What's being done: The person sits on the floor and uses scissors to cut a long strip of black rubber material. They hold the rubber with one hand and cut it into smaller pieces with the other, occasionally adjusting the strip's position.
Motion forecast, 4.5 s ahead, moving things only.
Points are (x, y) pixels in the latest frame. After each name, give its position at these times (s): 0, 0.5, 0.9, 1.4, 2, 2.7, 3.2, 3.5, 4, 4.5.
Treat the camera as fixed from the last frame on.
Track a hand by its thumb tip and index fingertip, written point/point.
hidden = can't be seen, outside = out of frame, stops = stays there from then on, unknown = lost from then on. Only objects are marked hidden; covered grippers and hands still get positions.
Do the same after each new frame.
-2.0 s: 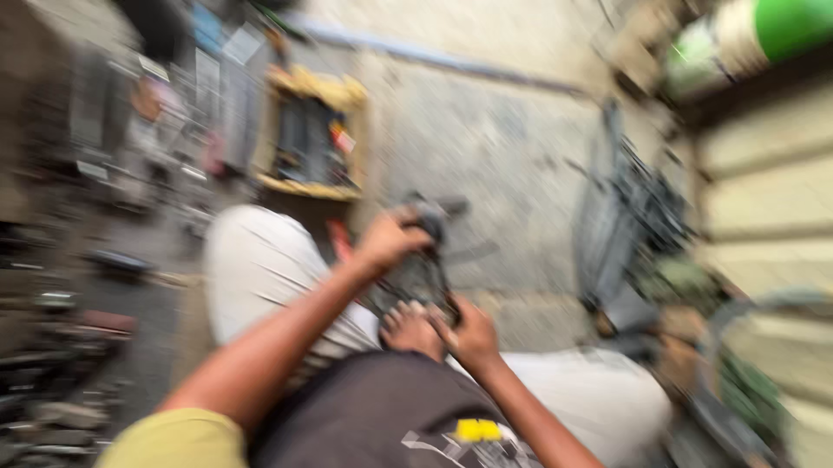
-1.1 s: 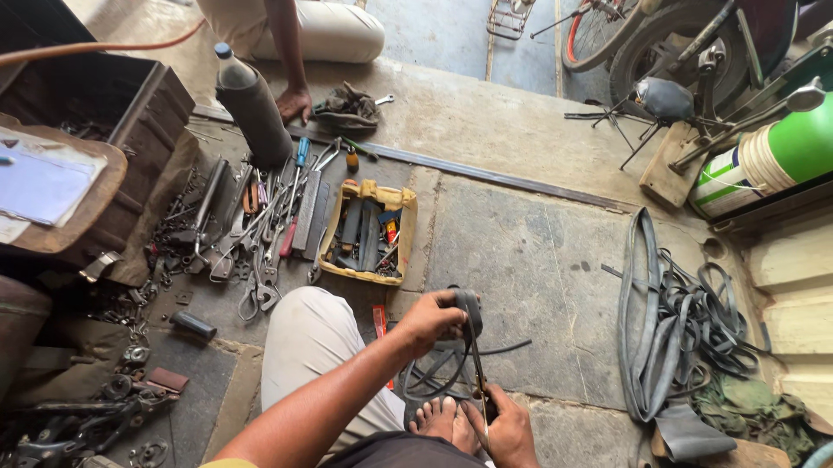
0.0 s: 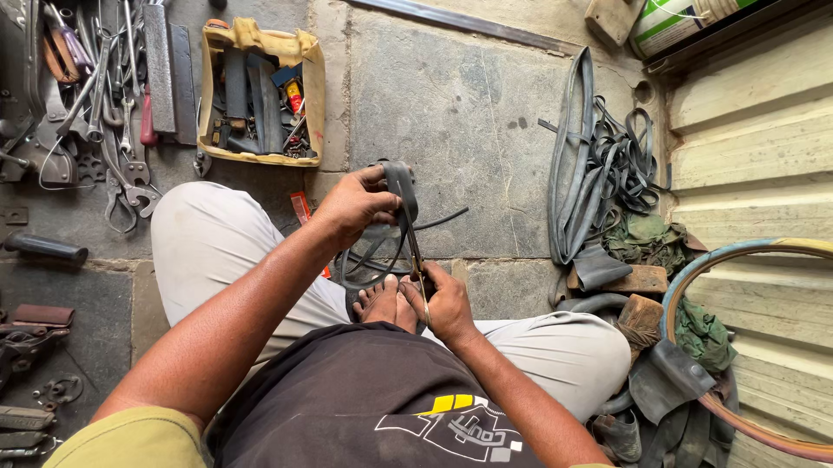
left hand: (399, 200)/(408, 172) (401, 208)/(411, 180) (393, 196)/(402, 172) (395, 202)/(403, 173) (394, 200)/(405, 173) (390, 199)/(400, 180) (391, 201)/(400, 182) (400, 215)/(408, 191) (395, 208)/(401, 197) (385, 199)/(390, 185)

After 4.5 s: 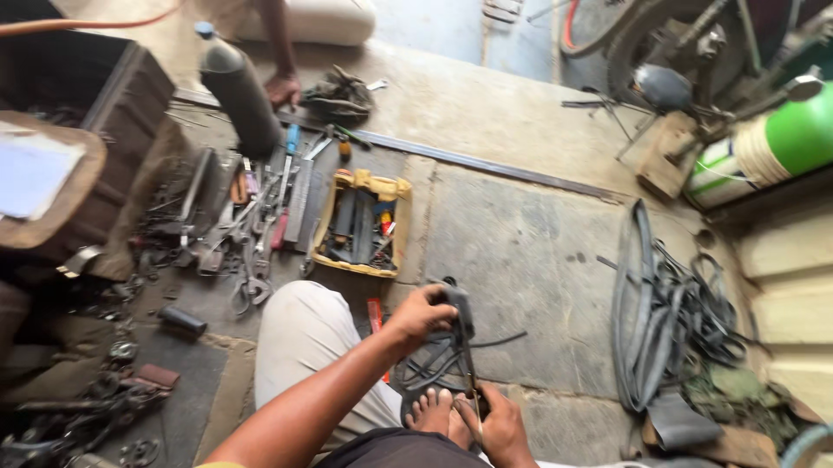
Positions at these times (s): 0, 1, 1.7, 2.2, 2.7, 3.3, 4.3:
left hand: (454, 309)/(460, 297) (464, 315)/(470, 289) (465, 326)/(471, 305) (459, 313)/(465, 299) (458, 310)/(462, 298) (457, 312)/(461, 302) (459, 314)/(454, 314)

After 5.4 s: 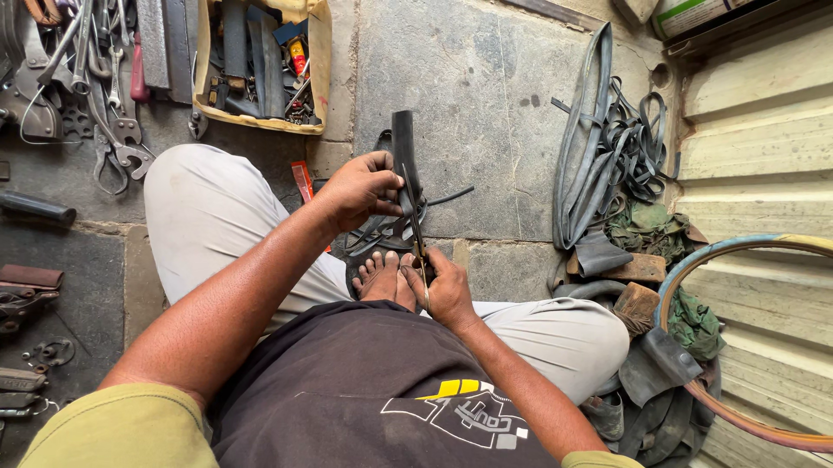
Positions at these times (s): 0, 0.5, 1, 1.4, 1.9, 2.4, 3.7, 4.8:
scissors with brass handles: (418, 237) (419, 238) (417, 236) (416, 237) (417, 236) (417, 236) (426, 223) (490, 213)
long black rubber strip: (406, 162) (409, 166) (407, 175) (402, 174) (405, 181) (408, 187) (404, 192) (459, 191)
thin black rubber strip: hidden hidden hidden hidden hidden hidden (380, 230) (359, 179)
left hand: (401, 178)/(399, 175) (404, 176)/(397, 177) (402, 173)/(402, 173) (396, 170)/(397, 169) (400, 175)/(400, 177) (402, 177)/(400, 180) (403, 175)/(405, 179) (356, 138)/(359, 133)
right hand: (403, 269)/(414, 259) (401, 265)/(413, 258) (398, 268)/(412, 259) (401, 267)/(411, 258) (400, 265)/(411, 257) (398, 267)/(412, 258) (411, 264)/(419, 249) (471, 237)/(503, 226)

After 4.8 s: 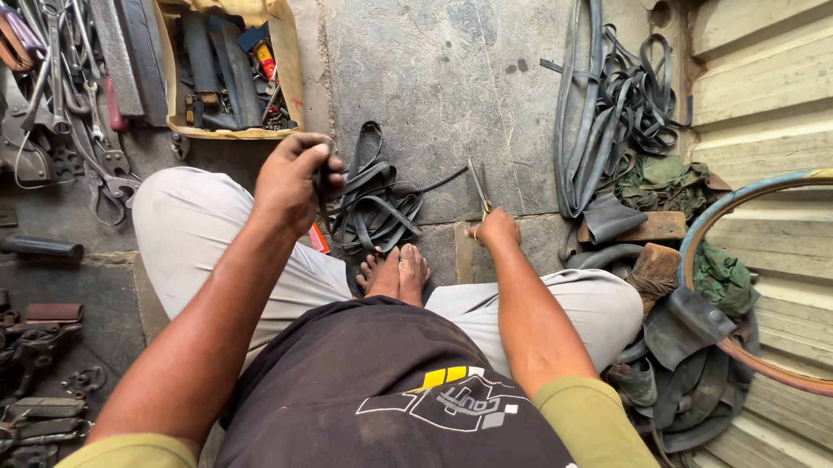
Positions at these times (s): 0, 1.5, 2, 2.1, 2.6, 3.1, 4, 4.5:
long black rubber strip: (364, 189) (364, 189) (364, 189) (364, 189) (391, 183) (438, 180) (423, 155) (398, 174)
thin black rubber strip: (332, 189) (552, 181) (733, 110) (699, 108) (638, 104) stops
left hand: (324, 147)/(326, 141) (451, 177)/(442, 182) (482, 35)/(489, 27) (426, 68)/(426, 70) (392, 242)/(396, 234) (426, 196)/(434, 177) (409, 228)/(422, 230) (350, 209)/(355, 201)
right hand: (467, 230)/(499, 215) (627, 140)/(612, 129) (694, 67)/(668, 69) unknown

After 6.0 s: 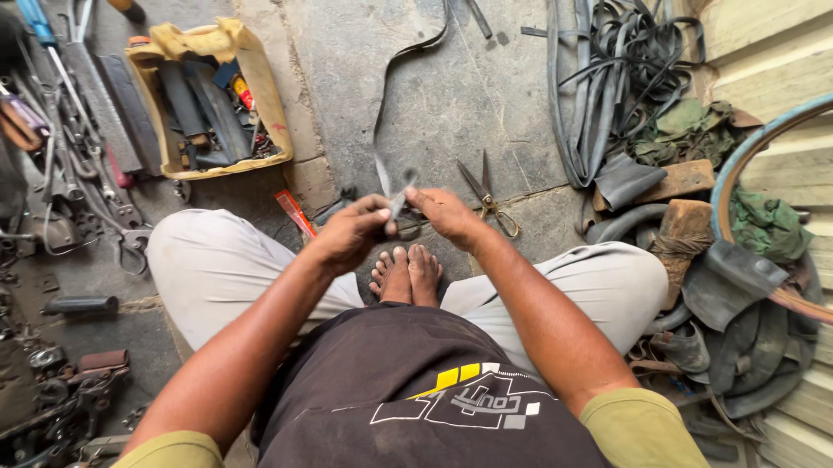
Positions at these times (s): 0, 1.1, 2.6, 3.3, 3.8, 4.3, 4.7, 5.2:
scissors with brass handles: (488, 204) (488, 204) (488, 204) (491, 176) (489, 177) (396, 203) (356, 258) (357, 255)
long black rubber strip: (391, 189) (417, 162) (368, 99) (389, 85) (371, 95) (337, 125) (325, 138) (317, 134)
left hand: (385, 211)/(389, 210) (399, 251)/(408, 256) (359, 204)/(367, 203) (368, 207)/(368, 191) (350, 164)/(344, 127) (324, 171)/(321, 141) (339, 196)/(334, 155) (339, 188)/(344, 171)
right hand: (405, 191)/(391, 197) (427, 59)/(438, 50) (440, 119)/(454, 104) (490, 209)/(506, 191) (480, 207)/(498, 192) (401, 241)/(405, 221) (359, 292)/(373, 268) (359, 289)/(379, 271)

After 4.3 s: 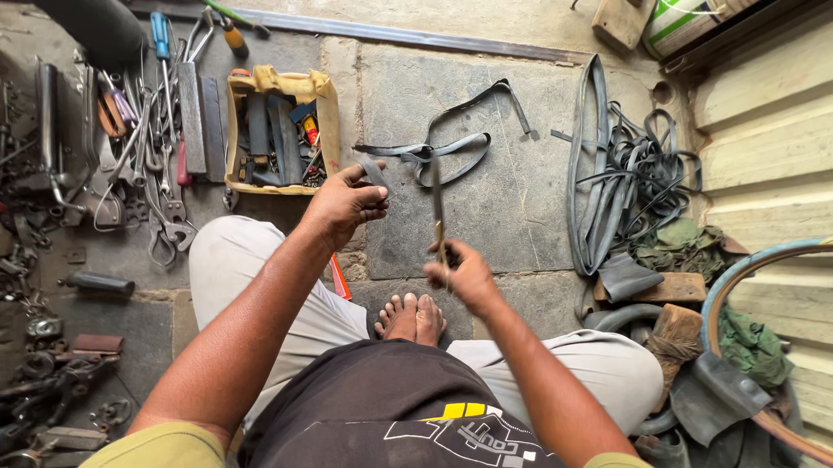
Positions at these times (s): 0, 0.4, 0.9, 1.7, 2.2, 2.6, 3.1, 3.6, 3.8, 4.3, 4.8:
scissors with brass handles: (440, 231) (404, 267) (403, 266) (402, 271) (405, 272) (407, 278) (408, 275) (411, 279) stops
long black rubber strip: (416, 152) (406, 159) (400, 155) (402, 158) (401, 158) (401, 154) (399, 152) (398, 159) (397, 156) (398, 159) (401, 162)
left hand: (384, 190)/(385, 166) (391, 214)/(392, 180) (391, 209)/(397, 196) (390, 214)/(398, 194) (390, 212)/(398, 196) (386, 207)/(396, 192) (392, 221)/(401, 195) (400, 227)/(411, 194) (398, 220)/(409, 194) (398, 227)/(410, 196) (401, 228)/(409, 194)
right hand: (429, 270)/(433, 254) (392, 303)/(403, 287) (391, 301)/(408, 290) (387, 303)/(407, 293) (391, 303)/(410, 299) (395, 306)/(413, 299) (401, 302)/(414, 299) (401, 304)/(415, 298) (406, 305)/(418, 299) (405, 306)/(417, 299) (412, 316)/(427, 302)

